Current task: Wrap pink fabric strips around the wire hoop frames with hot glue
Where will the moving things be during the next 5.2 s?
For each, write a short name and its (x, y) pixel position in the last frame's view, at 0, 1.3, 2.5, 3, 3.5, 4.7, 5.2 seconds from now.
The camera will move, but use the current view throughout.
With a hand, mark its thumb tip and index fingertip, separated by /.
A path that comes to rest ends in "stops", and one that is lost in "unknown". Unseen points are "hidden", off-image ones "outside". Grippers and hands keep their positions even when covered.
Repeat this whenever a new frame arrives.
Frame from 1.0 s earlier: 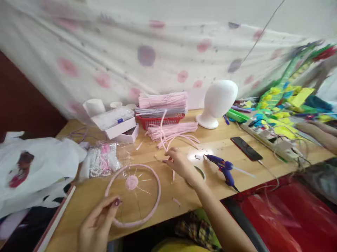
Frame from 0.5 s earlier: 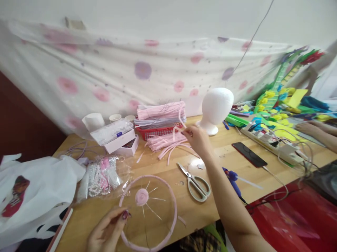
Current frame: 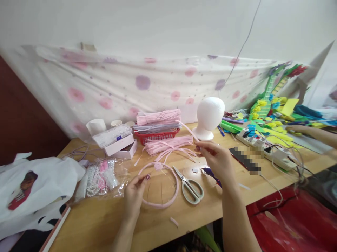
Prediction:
pink-wrapped wire hoop frame: (157, 185) (159, 186) (162, 183) (157, 194) (153, 191) (156, 188) (156, 196)
long pink fuzzy strip: (197, 140) (167, 236) (169, 236) (166, 250) hidden (193, 179) (188, 180)
left hand: (149, 176)/(147, 175) (121, 216)/(124, 224) (144, 197)/(147, 195) (142, 208)/(146, 206) (134, 194)/(136, 192) (140, 199)/(144, 190) (136, 195)/(136, 193)
right hand: (199, 147)/(192, 146) (170, 244)/(166, 218) (171, 229)/(173, 238) (169, 244)/(173, 251) unknown

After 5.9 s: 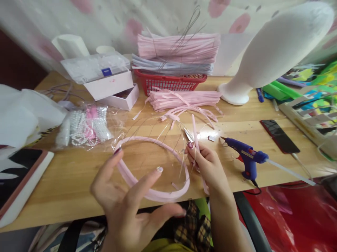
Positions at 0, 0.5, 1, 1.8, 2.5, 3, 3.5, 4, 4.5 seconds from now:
pink-wrapped wire hoop frame: (153, 165) (156, 152) (152, 145) (160, 154) (170, 155) (168, 158) (165, 157) (166, 155) (169, 156)
long pink fuzzy strip: (198, 150) (197, 145) (195, 153) (190, 169) (184, 189) (179, 191) (166, 187) (166, 186) (177, 187)
left hand: (176, 204)/(152, 171) (153, 175)/(143, 153) (144, 158)/(137, 152) (166, 179)/(157, 164) (167, 182)/(177, 179) (161, 175)/(161, 173) (148, 171)/(136, 171) (156, 174)/(150, 170) (159, 174)/(156, 175)

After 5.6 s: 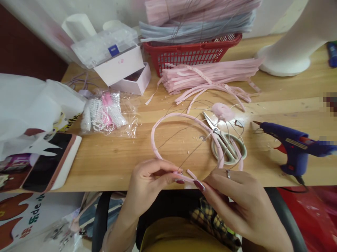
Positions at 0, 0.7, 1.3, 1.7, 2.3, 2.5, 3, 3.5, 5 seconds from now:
pink-wrapped wire hoop frame: (190, 146) (190, 144) (190, 143) (188, 140) (190, 136) (190, 135) (187, 131) (187, 134) (158, 136)
long pink fuzzy strip: (200, 182) (201, 182) (200, 176) (201, 171) (213, 160) (218, 158) (221, 152) (219, 158) (184, 126)
left hand: (182, 173)/(180, 173) (179, 166)/(179, 171) (174, 159)/(173, 162) (176, 159)/(173, 159) (192, 163)/(187, 151) (187, 152)/(188, 147) (182, 143)/(184, 140) (175, 142)/(182, 136) (148, 152)/(135, 142)
right hand: (202, 182)/(214, 205) (204, 178)/(215, 200) (203, 178)/(215, 197) (206, 175)/(205, 178) (222, 158)/(222, 164) (227, 155)/(226, 161) (232, 150)/(228, 154) (233, 159)/(227, 163) (280, 138)/(293, 145)

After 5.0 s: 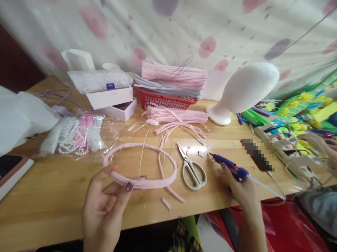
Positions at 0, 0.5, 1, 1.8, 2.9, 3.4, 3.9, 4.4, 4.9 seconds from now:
pink-wrapped wire hoop frame: (140, 163) (150, 162) (151, 164) (151, 163) (148, 163) (136, 164) (110, 176) (110, 174) (132, 176)
long pink fuzzy strip: (160, 160) (160, 160) (160, 160) (160, 160) (160, 160) (160, 160) (163, 156) (197, 194) (188, 198)
blue hot glue gun: (231, 169) (216, 215) (211, 211) (211, 213) (237, 159) (228, 162) stops
left hand: (130, 179)/(115, 169) (139, 181)/(138, 178) (150, 186)/(148, 184) (151, 187)/(150, 183) (145, 185)/(141, 184) (116, 187)/(105, 182) (86, 203)/(82, 195) (101, 191)/(95, 195) (134, 199)/(129, 201)
right hand: (224, 166)/(231, 172) (226, 240)/(209, 219) (212, 239)/(206, 220) (205, 236)/(202, 217) (228, 158)/(222, 158) (238, 185)/(240, 191) (161, 148)/(165, 144) (202, 172)/(199, 160) unknown

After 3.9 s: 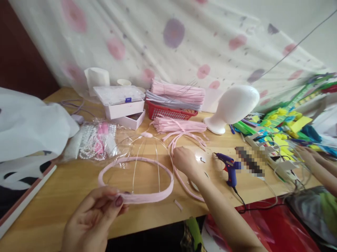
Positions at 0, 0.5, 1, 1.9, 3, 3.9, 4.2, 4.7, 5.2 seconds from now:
pink-wrapped wire hoop frame: (136, 176) (141, 173) (158, 174) (162, 177) (158, 175) (161, 172) (162, 172) (159, 170) (169, 165)
long pink fuzzy strip: (173, 161) (213, 185) (208, 188) (196, 196) (190, 195) (177, 190) (178, 189) (175, 188) (193, 175)
left hand: (123, 197)/(112, 193) (136, 186)/(129, 191) (163, 192)/(158, 195) (169, 204)/(168, 205) (160, 200)/(162, 195) (160, 189)/(166, 185) (157, 190)/(160, 186) (162, 193)/(161, 188) (173, 175)/(174, 170)
right hand: (168, 154)/(171, 150) (210, 172)/(205, 162) unknown

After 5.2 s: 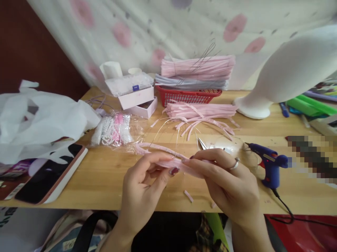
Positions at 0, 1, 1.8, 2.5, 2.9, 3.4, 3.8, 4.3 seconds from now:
pink-wrapped wire hoop frame: (170, 154) (165, 157) (174, 153) (174, 157) (180, 153) stops
long pink fuzzy strip: (190, 168) (191, 166) (195, 170) (192, 177) (192, 174) (194, 181) (207, 193) (206, 191)
left hand: (173, 165)/(173, 160) (159, 162)/(150, 158) (162, 160)/(158, 161) (168, 163)/(164, 163) (169, 166)/(165, 165) (178, 164)/(173, 163) stops
right hand: (204, 166)/(184, 164) (204, 170)/(194, 166) (205, 169)/(196, 170) (204, 174)/(192, 175) (201, 177)/(194, 173) (204, 187)/(195, 185) (215, 179)/(212, 170) (221, 164)/(215, 169)

